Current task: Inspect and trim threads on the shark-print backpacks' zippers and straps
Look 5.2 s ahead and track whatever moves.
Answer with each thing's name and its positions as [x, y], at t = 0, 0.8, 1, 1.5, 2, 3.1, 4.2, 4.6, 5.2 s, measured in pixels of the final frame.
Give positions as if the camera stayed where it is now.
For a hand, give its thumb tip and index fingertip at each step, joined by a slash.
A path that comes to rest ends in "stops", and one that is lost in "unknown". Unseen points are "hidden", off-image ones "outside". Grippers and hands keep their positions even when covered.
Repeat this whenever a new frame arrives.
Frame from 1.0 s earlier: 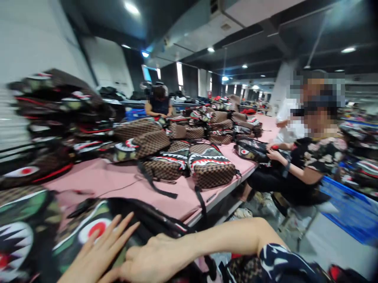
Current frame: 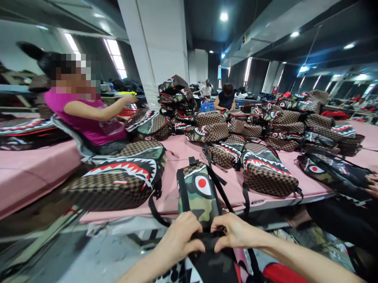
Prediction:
checkered and camouflage shark-print backpack: [202, 224] [204, 227] [204, 226] [204, 223] [204, 228] [201, 240] [189, 180] [187, 178] [192, 177]
small dark thread snips: hidden hidden hidden hidden hidden hidden [209, 188] [216, 152] [234, 149]
left hand: [204, 239]/[200, 229] [201, 278]/[206, 274] [201, 279]/[208, 274] [200, 265]/[207, 261] [193, 262]/[199, 258] [179, 179]/[178, 176] [185, 172]/[188, 170] [183, 172]/[188, 166] [160, 147]/[167, 149]
right hand: [211, 256]/[211, 238] [225, 267]/[221, 273] [226, 266]/[223, 273] [229, 254]/[222, 259] [229, 258]/[221, 258] [215, 214]/[216, 203] [206, 175]/[197, 166] [204, 152]/[208, 146] [229, 143]/[227, 145]

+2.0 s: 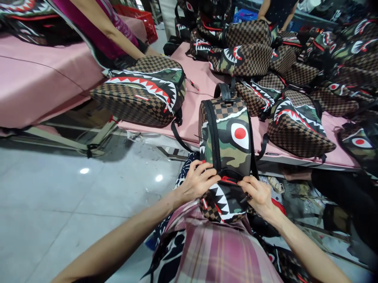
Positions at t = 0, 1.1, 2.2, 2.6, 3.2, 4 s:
checkered and camouflage shark-print backpack: [226, 160] [224, 167] [233, 96] [230, 91] [235, 96] [254, 91]
small dark thread snips: hidden hidden [268, 113] [303, 46] [333, 54] hidden
left hand: [214, 179]/[219, 178] [207, 104]/[204, 102] [229, 81]/[230, 84] [227, 79]/[231, 78] [189, 21]/[196, 42] [292, 56]/[275, 56]
right hand: [246, 186]/[238, 184] [241, 151]/[244, 143] [263, 94]/[259, 67] [277, 42]/[285, 32] [330, 37]/[318, 46] [310, 41]/[301, 44]

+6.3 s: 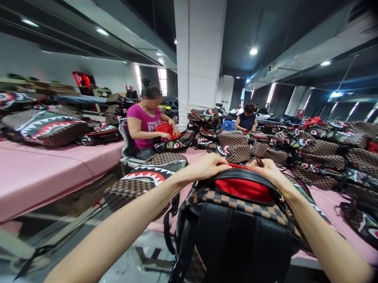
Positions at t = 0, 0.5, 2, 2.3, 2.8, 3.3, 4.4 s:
checkered and camouflage shark-print backpack: [236, 230] [248, 237] [239, 221] [243, 232] [245, 231] [220, 273] [222, 251]
small dark thread snips: [259, 163] [258, 166] [279, 201] [284, 202] [293, 221] [247, 207] hidden
left hand: [233, 171]/[225, 177] [262, 207]/[250, 207] [217, 220]/[211, 227] [241, 209]/[238, 213] [246, 250]/[249, 236] [220, 204]/[225, 207] [218, 180]/[219, 178]
right hand: [245, 167]/[252, 172] [246, 173]/[250, 178] [259, 201]/[256, 200] [266, 204]/[261, 198] [276, 218]/[273, 214] [239, 207]/[241, 208] unknown

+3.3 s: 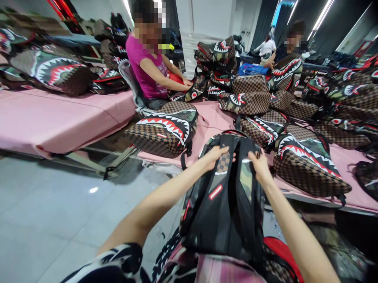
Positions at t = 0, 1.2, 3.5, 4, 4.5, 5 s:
checkered and camouflage shark-print backpack: [226, 197] [229, 184] [229, 178] [229, 185] [226, 189] [222, 191]
small dark thread snips: [258, 155] hidden hidden hidden [281, 171] [236, 159]
left hand: [230, 150]/[234, 153] [229, 130]/[231, 129] [206, 135]/[207, 139] unknown

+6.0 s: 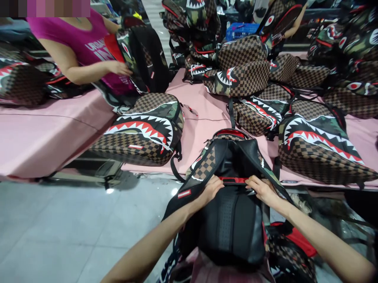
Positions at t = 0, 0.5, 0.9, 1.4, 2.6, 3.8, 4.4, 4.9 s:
small dark thread snips: [250, 189] [244, 197] hidden hidden hidden hidden hidden hidden
left hand: [221, 184]/[221, 188] [217, 194]/[224, 194] [217, 192]/[222, 194] [219, 192]/[223, 196] [221, 181]/[223, 181] [222, 193]/[226, 190] [221, 198]/[228, 193] [220, 196]/[228, 192]
right hand: [256, 188]/[243, 184] [245, 196]/[241, 182] [234, 182]/[233, 179] [234, 185]/[234, 184] [236, 179]/[236, 178] [237, 182]/[236, 182] [234, 183]/[234, 182] [234, 180]/[233, 179]

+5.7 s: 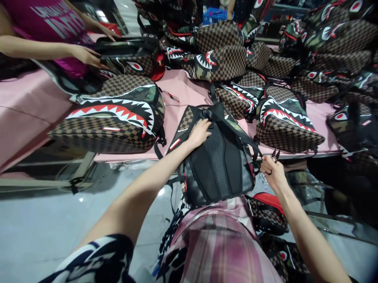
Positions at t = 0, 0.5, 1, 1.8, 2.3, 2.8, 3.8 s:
checkered and camouflage shark-print backpack: [216, 156] [214, 158] [216, 159] [217, 160] [215, 158] [215, 160] [207, 157]
small dark thread snips: [275, 156] [253, 206] [228, 210] [247, 183] [256, 170] [263, 167] [256, 161]
left hand: [209, 133]/[210, 125] [198, 180]/[202, 176] [198, 202]/[197, 190] [196, 204]/[193, 196] [200, 184]/[195, 175] [214, 195]/[211, 195] [159, 183]/[161, 184]
right hand: [267, 156]/[263, 158] [246, 205]/[243, 201] [220, 209]/[221, 204] [248, 198]/[244, 197] [254, 171]/[255, 169] [257, 165]/[257, 171] [247, 162]/[249, 160]

